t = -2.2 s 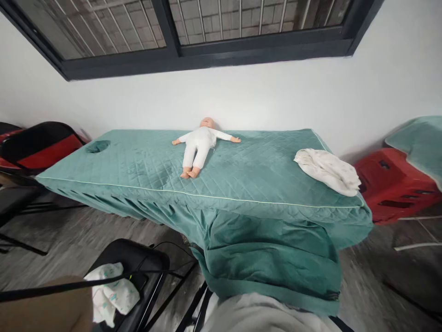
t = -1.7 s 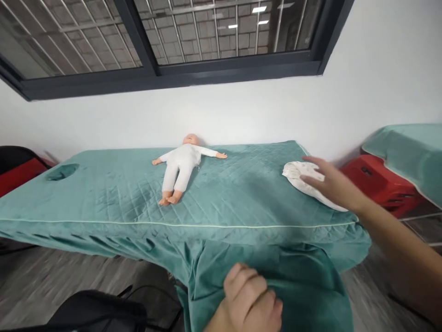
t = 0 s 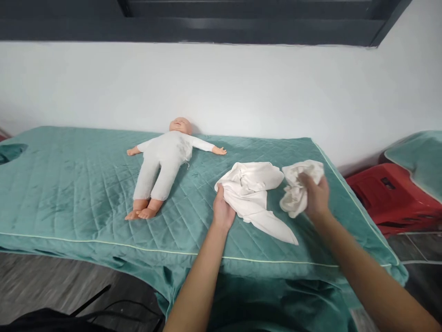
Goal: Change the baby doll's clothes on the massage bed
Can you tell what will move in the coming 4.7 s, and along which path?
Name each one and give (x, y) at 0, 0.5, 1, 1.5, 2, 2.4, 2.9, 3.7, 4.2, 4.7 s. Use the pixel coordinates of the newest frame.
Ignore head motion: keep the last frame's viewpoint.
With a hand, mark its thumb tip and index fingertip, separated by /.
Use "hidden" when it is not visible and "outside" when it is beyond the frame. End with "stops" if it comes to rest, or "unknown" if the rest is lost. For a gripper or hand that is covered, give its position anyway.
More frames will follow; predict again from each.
white long-sleeved baby shirt: (250, 194) (253, 193) (254, 193) (255, 202) (260, 188) (260, 212) (250, 209) (253, 205) stops
cream printed baby pants: (299, 185) (350, 217) (360, 220) stops
left hand: (221, 182)/(234, 177) (227, 182)/(235, 177) (235, 174)/(236, 174) (266, 181)/(254, 180) (195, 174)/(197, 164) (196, 180)/(201, 173) (235, 189)/(233, 184) (232, 190)/(222, 183) (229, 189)/(220, 188) (231, 186)/(219, 186)
right hand: (300, 175)/(303, 171) (336, 201)/(347, 205) (321, 194)/(335, 173) (280, 174)/(263, 170) (335, 171)/(314, 166) (319, 169)/(307, 166) (257, 190)/(254, 182) (273, 190)/(282, 175) (273, 188)/(283, 177) (271, 189)/(279, 176)

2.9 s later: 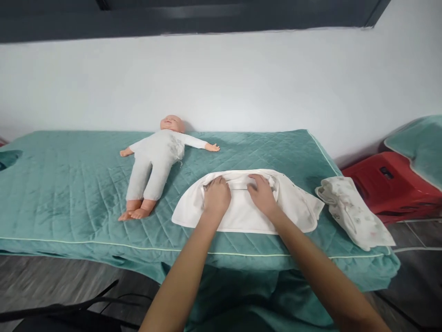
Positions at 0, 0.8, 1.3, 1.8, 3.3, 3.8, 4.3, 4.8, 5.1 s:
white long-sleeved baby shirt: (243, 205) (246, 207) (247, 206) (247, 205) (247, 170) (247, 172) (251, 175) stops
left hand: (227, 186)/(226, 181) (224, 187)/(214, 180) (221, 186)/(213, 185) (223, 183)/(212, 183) (234, 156)/(226, 155) (236, 156)/(228, 156) (241, 161)/(229, 157) (246, 169)/(234, 162) (246, 173)/(235, 165)
right hand: (249, 186)/(246, 178) (264, 186)/(273, 170) (264, 183)/(274, 172) (263, 185)/(271, 171) (256, 158)/(267, 146) (254, 158)/(266, 150) (253, 160)/(263, 153) (251, 168)/(262, 159) (251, 171)/(263, 162)

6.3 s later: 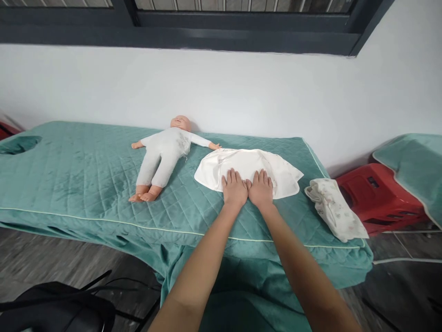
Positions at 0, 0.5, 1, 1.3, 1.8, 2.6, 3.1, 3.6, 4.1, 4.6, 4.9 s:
left hand: (243, 181)/(237, 172) (244, 196)/(238, 184) (244, 211)/(241, 196) (243, 210)/(241, 201) (242, 211)/(241, 210) (240, 211)/(239, 213) (241, 212)/(239, 214) (201, 172)/(194, 168) (199, 173)/(199, 172) (227, 175)/(231, 170) (210, 165)/(206, 162)
right hand: (248, 181)/(257, 172) (249, 195)/(254, 183) (251, 209)/(250, 197) (251, 209)/(248, 206) (247, 209)/(249, 217) (278, 205)/(278, 206) (295, 206)/(289, 220) (267, 173)/(270, 197) (221, 154)/(222, 156) (229, 157)/(236, 153) (225, 165)/(228, 153)

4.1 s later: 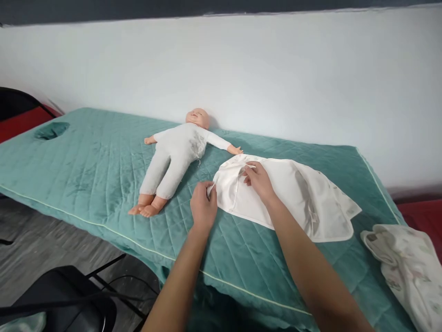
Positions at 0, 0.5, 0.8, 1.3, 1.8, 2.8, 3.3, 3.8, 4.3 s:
left hand: (213, 188)/(214, 185) (249, 199)/(256, 193) (227, 175)/(223, 170) (208, 166)/(216, 161) (210, 168)/(219, 161) (232, 173)/(236, 166) (270, 225)/(265, 210) (264, 218)/(261, 218) (215, 198)/(207, 194)
right hand: (243, 165)/(245, 165) (253, 169)/(262, 162) (247, 178)/(252, 163) (272, 175)/(269, 170) (263, 168)/(265, 165) (275, 176)/(272, 171) (271, 175)/(268, 166) (277, 175)/(274, 168) (264, 172)/(259, 162)

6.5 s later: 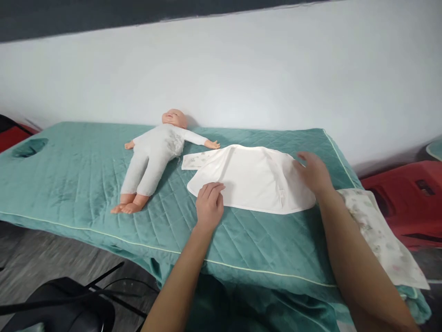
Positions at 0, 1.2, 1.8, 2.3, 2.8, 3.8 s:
left hand: (217, 193)/(225, 188) (275, 170)/(276, 162) (275, 168)/(278, 162) (252, 166)/(248, 159) (235, 160)/(228, 148) (233, 160)/(229, 145)
right hand: (295, 163)/(295, 156) (314, 168)/(322, 166) (327, 166)/(335, 155) (262, 178)/(258, 165) (258, 163)/(267, 153) (263, 163)/(273, 147)

